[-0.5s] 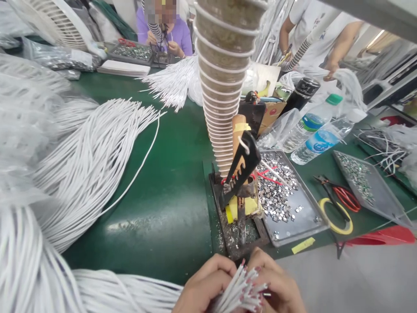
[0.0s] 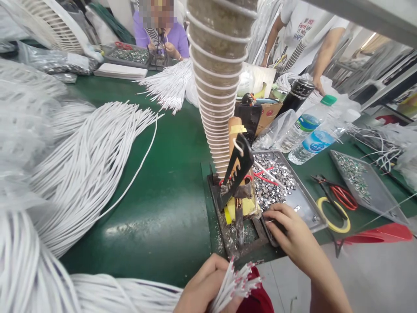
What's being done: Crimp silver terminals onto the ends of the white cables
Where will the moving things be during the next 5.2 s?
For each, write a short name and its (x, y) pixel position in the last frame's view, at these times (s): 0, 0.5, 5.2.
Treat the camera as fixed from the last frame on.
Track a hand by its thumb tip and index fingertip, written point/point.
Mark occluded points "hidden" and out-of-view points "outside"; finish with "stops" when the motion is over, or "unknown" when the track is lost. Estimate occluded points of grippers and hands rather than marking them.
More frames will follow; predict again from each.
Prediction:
bunch of white cables: (225, 277) (213, 268) (214, 264)
right hand: (270, 218)/(264, 218) (271, 239)/(265, 237) (256, 264)/(248, 266)

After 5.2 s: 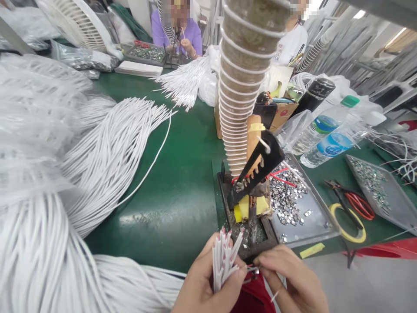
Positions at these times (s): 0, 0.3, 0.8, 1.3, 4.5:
bunch of white cables: (223, 259) (232, 260) (230, 247) (226, 239) hidden
small silver terminal: (253, 265) (255, 264) (255, 257) (255, 251) hidden
left hand: (240, 268)/(243, 278) (243, 269)/(244, 278) (243, 258)/(244, 260) (243, 249)/(244, 253) unknown
right hand: (265, 263)/(258, 264) (261, 268)/(257, 267) (268, 265)/(265, 269) (263, 257)/(261, 263) (280, 246)/(272, 246)

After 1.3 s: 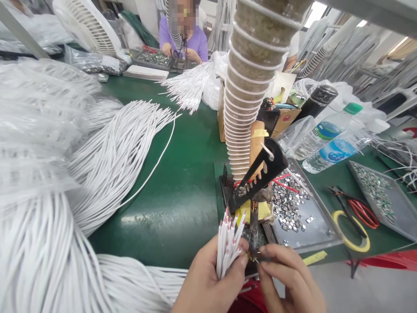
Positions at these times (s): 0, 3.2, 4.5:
right hand: (265, 263)/(263, 269) (282, 252)/(274, 252) (269, 267)/(265, 271)

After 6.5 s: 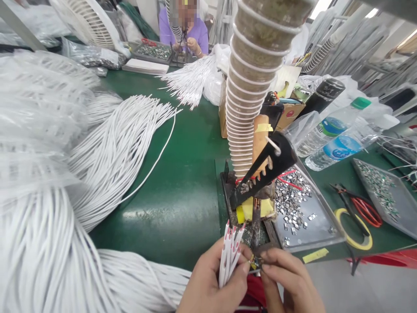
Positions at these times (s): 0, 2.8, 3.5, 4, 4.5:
bunch of white cables: (230, 251) hidden (226, 250) (224, 242) (224, 247)
small silver terminal: hidden (275, 242) (260, 261) (259, 255) (257, 257)
right hand: (266, 267)/(262, 271) (283, 243)/(281, 244) (276, 267)/(266, 263) (266, 261)/(262, 264) (265, 263)/(262, 269)

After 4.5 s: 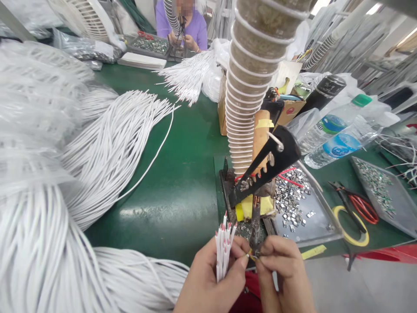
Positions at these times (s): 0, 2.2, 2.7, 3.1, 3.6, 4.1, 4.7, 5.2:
bunch of white cables: (223, 245) hidden (227, 264) (229, 263) (233, 261) (225, 252) (224, 246) (231, 263)
small silver terminal: hidden hidden hidden (265, 250) (257, 263) (258, 258) (258, 252) (263, 267)
right hand: (264, 260)/(261, 267) (284, 224)/(277, 220) (283, 209)/(280, 209) (274, 256)/(268, 255) (265, 267)/(258, 266) (272, 265)/(268, 270) (265, 259)/(263, 264) (271, 270)/(271, 269)

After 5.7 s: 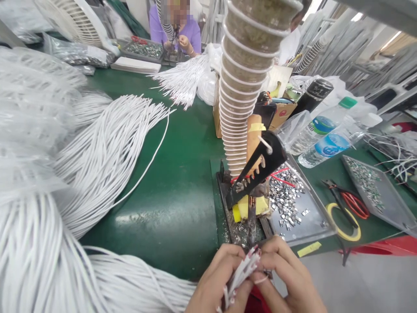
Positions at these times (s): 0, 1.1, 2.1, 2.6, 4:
bunch of white cables: (241, 273) (233, 278) (222, 249) (222, 251) (250, 293)
small silver terminal: hidden (283, 221) (257, 255) (255, 253) hidden
left hand: (246, 279)/(255, 279) (246, 278)/(247, 284) (241, 257)/(241, 266) (242, 257)/(241, 266) (252, 307)/(244, 303)
right hand: (253, 272)/(253, 277) (285, 223)/(283, 224) (267, 260)/(263, 265) (263, 258)/(259, 265) (260, 309)/(255, 304)

